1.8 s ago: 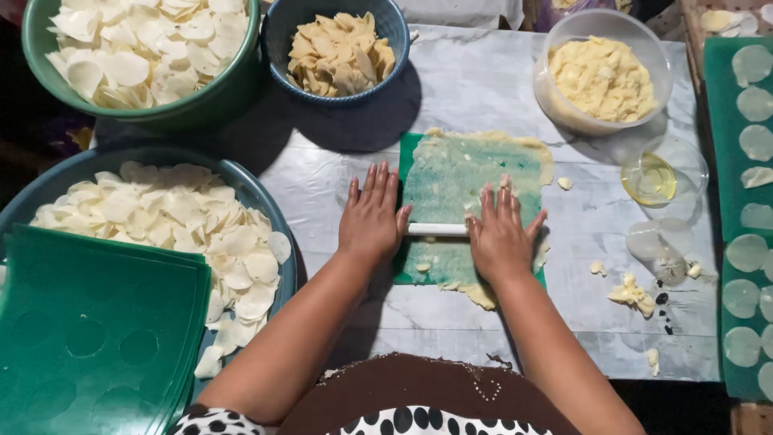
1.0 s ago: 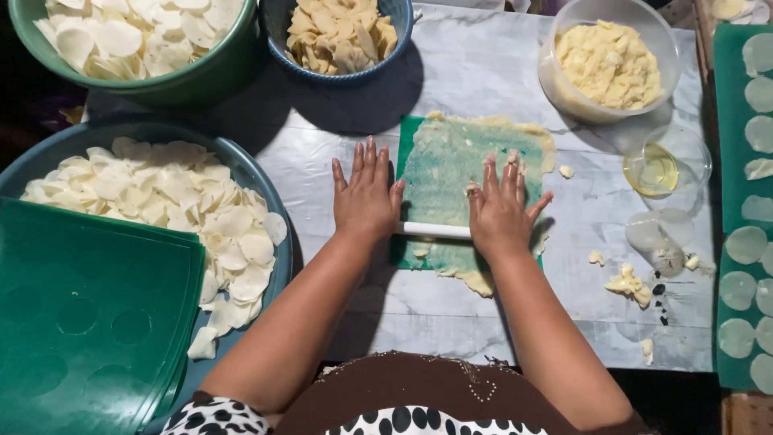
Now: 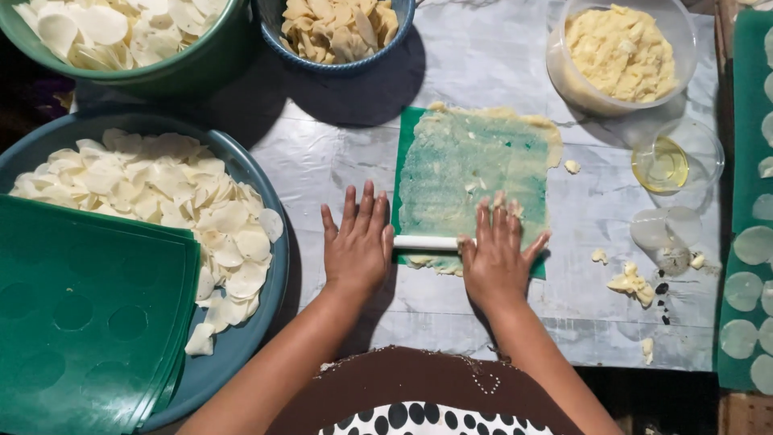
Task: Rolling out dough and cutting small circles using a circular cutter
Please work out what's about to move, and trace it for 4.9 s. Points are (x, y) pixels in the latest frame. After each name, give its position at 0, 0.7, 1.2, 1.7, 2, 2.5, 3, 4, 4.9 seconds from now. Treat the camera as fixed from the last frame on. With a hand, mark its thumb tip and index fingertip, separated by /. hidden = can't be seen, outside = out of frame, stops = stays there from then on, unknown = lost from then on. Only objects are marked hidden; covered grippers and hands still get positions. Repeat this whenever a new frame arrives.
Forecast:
white rolling pin: (428, 243) (432, 276) (471, 268) (465, 259) (448, 271) (430, 180) (433, 147) (430, 141) (401, 158)
left hand: (392, 227)/(382, 193) (374, 294)/(382, 254) (422, 266)/(430, 251) (433, 260)/(427, 221) (394, 270)/(408, 257) (390, 195)/(379, 167) (397, 142)/(383, 113) (397, 148)/(397, 129) (359, 192)/(361, 173)
right hand: (463, 241)/(480, 204) (469, 303)/(479, 261) (515, 245)/(518, 215) (500, 245)/(519, 213) (494, 295)/(483, 271) (445, 198)/(457, 160) (440, 130)/(455, 91) (425, 119)/(447, 87) (673, 193)/(681, 201)

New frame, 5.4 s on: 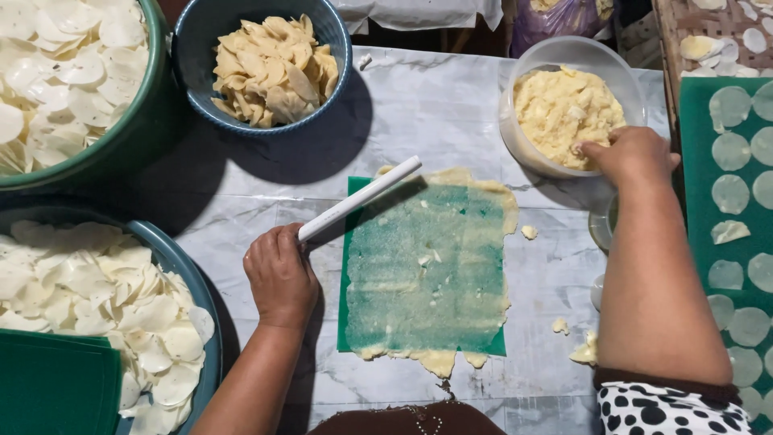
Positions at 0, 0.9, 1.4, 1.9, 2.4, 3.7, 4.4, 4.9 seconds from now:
white rolling pin: (344, 208) (342, 208) (336, 200) (333, 200) (332, 199) (363, 224) (470, 199) (388, 204)
small lump of yellow dough: hidden hidden (469, 219) (351, 206) (355, 203) (353, 210) stops
left hand: (299, 248)/(301, 227) (297, 249)/(296, 227) (295, 245)/(289, 226) (294, 245)/(287, 226) (292, 246)/(287, 226) (310, 238)/(304, 209) (344, 209)/(335, 162) (340, 199)/(329, 168)
right hand: (577, 144)/(607, 140) (591, 155)/(607, 128) (468, 219)/(462, 187) (355, 217)/(373, 206) (362, 214)/(373, 196) (430, 212)/(420, 208) (524, 241)/(513, 226) (428, 218)/(425, 181)

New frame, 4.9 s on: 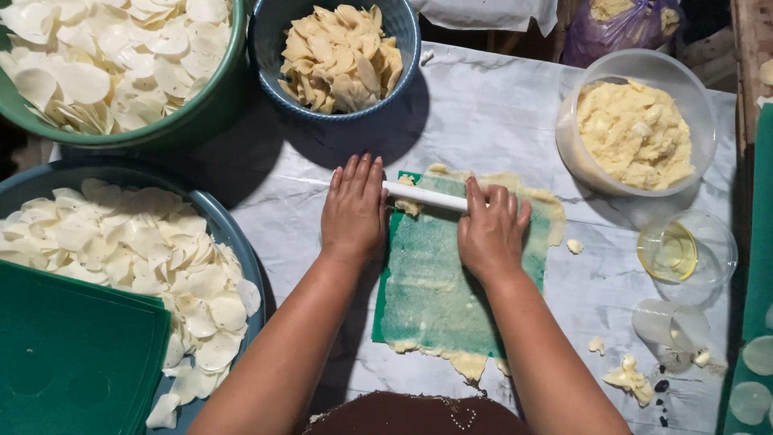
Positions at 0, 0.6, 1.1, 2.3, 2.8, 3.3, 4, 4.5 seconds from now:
white rolling pin: (432, 199) (425, 193) (421, 196) (421, 204) (428, 196) (427, 193) (422, 200) (414, 201)
left hand: (387, 190)/(380, 159) (387, 184)/(375, 153) (373, 199)/(376, 167) (374, 194)/(385, 186) (376, 184)/(385, 164) (385, 189)/(382, 157) (370, 193)/(380, 183) (367, 200)/(375, 184)
right hand: (468, 217)/(470, 181) (447, 203)/(470, 169) (453, 220)/(461, 189) (450, 222)/(445, 202) (451, 211)/(447, 184) (447, 205)/(454, 182) (453, 217)/(446, 197) (440, 225)/(446, 196)

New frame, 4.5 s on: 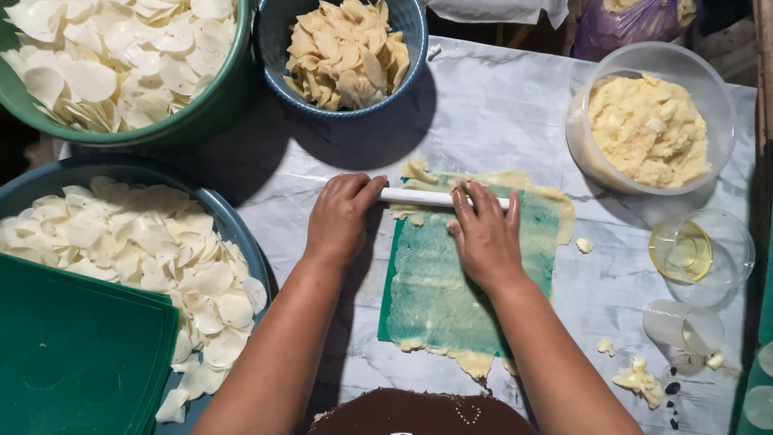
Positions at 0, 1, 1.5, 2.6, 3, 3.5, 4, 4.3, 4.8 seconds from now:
white rolling pin: (423, 197) (427, 200) (422, 197) (423, 198) (421, 193) (423, 222) (421, 233) (426, 194) (423, 193)
left hand: (375, 197)/(384, 181) (388, 192)/(387, 163) (393, 185)/(380, 154) (390, 171)/(376, 146) (391, 162)/(373, 151) (384, 161)/(373, 138) (384, 245)/(365, 215) (400, 168)/(376, 151) (398, 196)/(382, 162)
right hand: (449, 221)/(455, 192) (437, 211)/(449, 175) (435, 199)/(454, 165) (448, 196)/(468, 161) (447, 180)/(473, 145) (459, 188)/(484, 156) (437, 272)/(451, 229) (441, 181)/(460, 146) (441, 200)/(465, 162)

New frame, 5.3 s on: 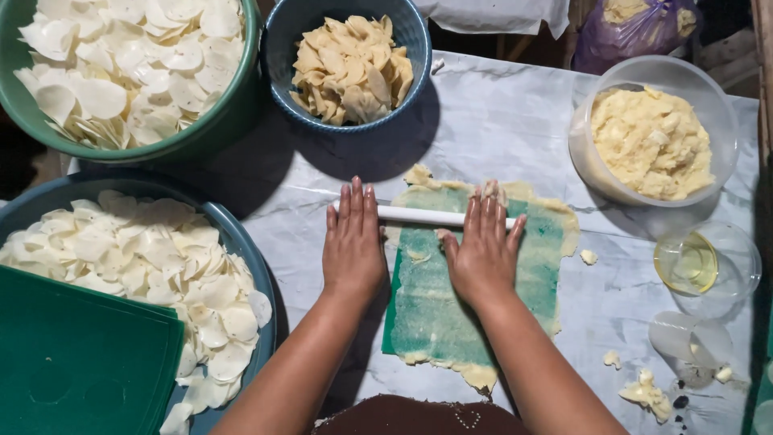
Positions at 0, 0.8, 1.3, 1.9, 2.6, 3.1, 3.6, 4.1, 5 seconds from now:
white rolling pin: (424, 216) (422, 183) (418, 207) (419, 227) (412, 249) (417, 287) (412, 297) (409, 305) (410, 308)
left hand: (383, 230)/(368, 190) (401, 192)/(385, 162) (384, 197)/(377, 189) (377, 196)/(367, 174) (386, 207)/(367, 170) (382, 309)/(372, 267) (373, 320)/(369, 281) (370, 327)/(367, 288) (373, 332)/(367, 292)
right hand: (443, 237)/(473, 198) (437, 184)/(469, 150) (461, 213)/(484, 182) (466, 219)/(488, 188) (449, 229)/(476, 198) (448, 345)/(470, 300) (683, 264)/(692, 256) (706, 244)/(696, 239) (668, 147)/(675, 131)

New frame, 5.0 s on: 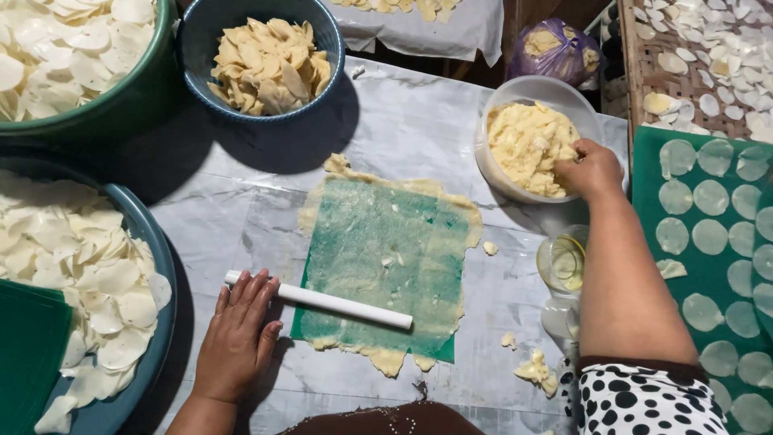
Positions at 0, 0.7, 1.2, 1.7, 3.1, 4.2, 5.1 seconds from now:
white rolling pin: (319, 300) (324, 300) (324, 303) (325, 301) (318, 305) (332, 251) (336, 258)
small lump of yellow dough: hidden hidden hidden (576, 121) (337, 247) (328, 245) (328, 245)
left hand: (278, 323)/(275, 282) (282, 321)/(281, 280) (281, 325)/(281, 285) (281, 322)/(281, 283) (271, 320)/(279, 289) (283, 246)/(302, 231) (308, 235)/(296, 208)
right hand: (561, 166)/(567, 154) (593, 142)/(585, 130) (564, 141)/(558, 122) (584, 128)/(578, 116) (343, 249)/(355, 235) (364, 252)/(378, 256) (368, 255)/(382, 222)

